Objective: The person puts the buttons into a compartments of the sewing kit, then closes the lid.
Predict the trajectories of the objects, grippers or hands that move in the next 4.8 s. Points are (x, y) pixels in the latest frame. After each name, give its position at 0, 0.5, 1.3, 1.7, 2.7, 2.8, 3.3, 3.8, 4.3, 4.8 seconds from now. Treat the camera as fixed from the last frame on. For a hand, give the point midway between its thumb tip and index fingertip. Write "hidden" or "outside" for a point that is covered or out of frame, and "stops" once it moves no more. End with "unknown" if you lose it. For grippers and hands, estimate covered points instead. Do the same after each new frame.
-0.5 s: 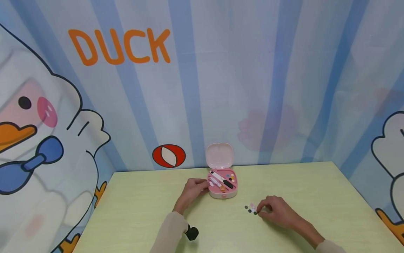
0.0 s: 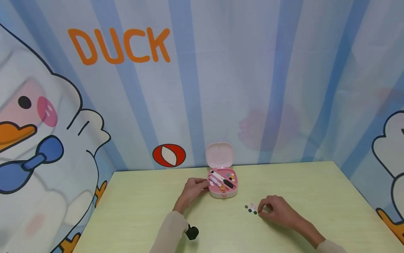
dark brown button: (259, 213) (260, 213) (255, 203) (247, 190) (231, 175) stops
right hand: (253, 207) (255, 206) (250, 196) (243, 185) (228, 171) (227, 171) (226, 169) (236, 168) (244, 183) (246, 196)

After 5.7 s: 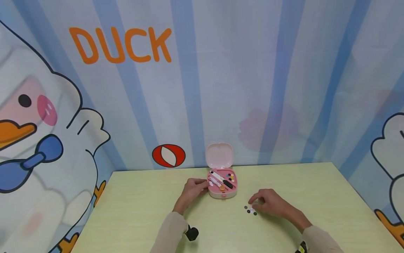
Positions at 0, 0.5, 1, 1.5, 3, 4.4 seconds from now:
pink button: (251, 204) (253, 205) (253, 206) (254, 206) (244, 193) (229, 174)
right hand: (246, 199) (248, 199) (249, 200) (249, 200) (240, 187) (225, 168)

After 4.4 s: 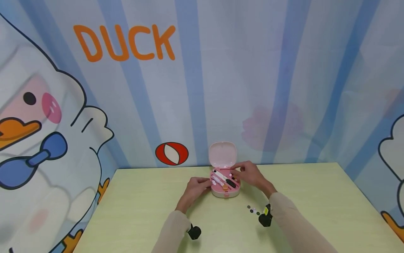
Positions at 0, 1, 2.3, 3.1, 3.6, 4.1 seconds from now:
dark green button: (258, 213) (258, 213) (257, 213) (257, 211) (253, 199) (245, 184)
right hand: (228, 167) (249, 189) (251, 206) (252, 204) (249, 193) (241, 180)

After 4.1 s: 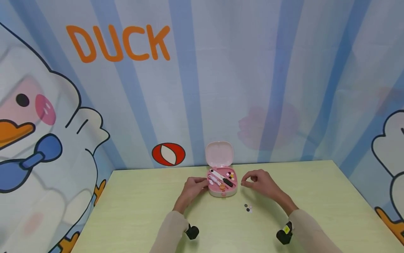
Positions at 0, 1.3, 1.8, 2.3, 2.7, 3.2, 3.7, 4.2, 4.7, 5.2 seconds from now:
dark green button: (242, 183) (230, 172) stops
pale pink button: (251, 207) (251, 207) (251, 207) (251, 207) (251, 207) (251, 207) (250, 206) (251, 206) (248, 199) (241, 186)
right hand: (238, 179) (228, 166) (235, 169) (246, 188) (250, 201) (249, 201) (245, 200) (245, 201) (244, 193) (237, 181)

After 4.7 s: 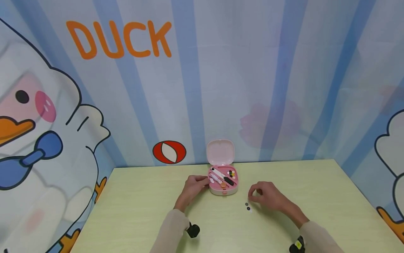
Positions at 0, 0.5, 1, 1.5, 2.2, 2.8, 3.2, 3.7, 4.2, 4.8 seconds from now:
pale pink button: (249, 199) (242, 186) (233, 174) (230, 170) (230, 170) hidden hidden hidden hidden hidden
white button: (251, 210) (251, 210) (251, 210) (251, 210) (251, 210) (251, 210) (251, 210) (251, 210) (250, 210) (250, 202)
right hand: (245, 192) (238, 180) (230, 171) (226, 167) (227, 166) (245, 186) (248, 203) (246, 204) (245, 204) (246, 196)

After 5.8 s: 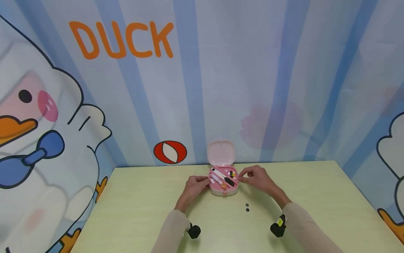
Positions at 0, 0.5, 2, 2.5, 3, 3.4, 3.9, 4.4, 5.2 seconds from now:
gray button: (247, 204) (247, 204) (247, 204) (246, 204) (246, 205) (246, 205) (246, 203) (241, 187) (231, 170)
right hand: (235, 175) (235, 173) (243, 198) (241, 198) (242, 200) (242, 200) (241, 196) (237, 181) (227, 167)

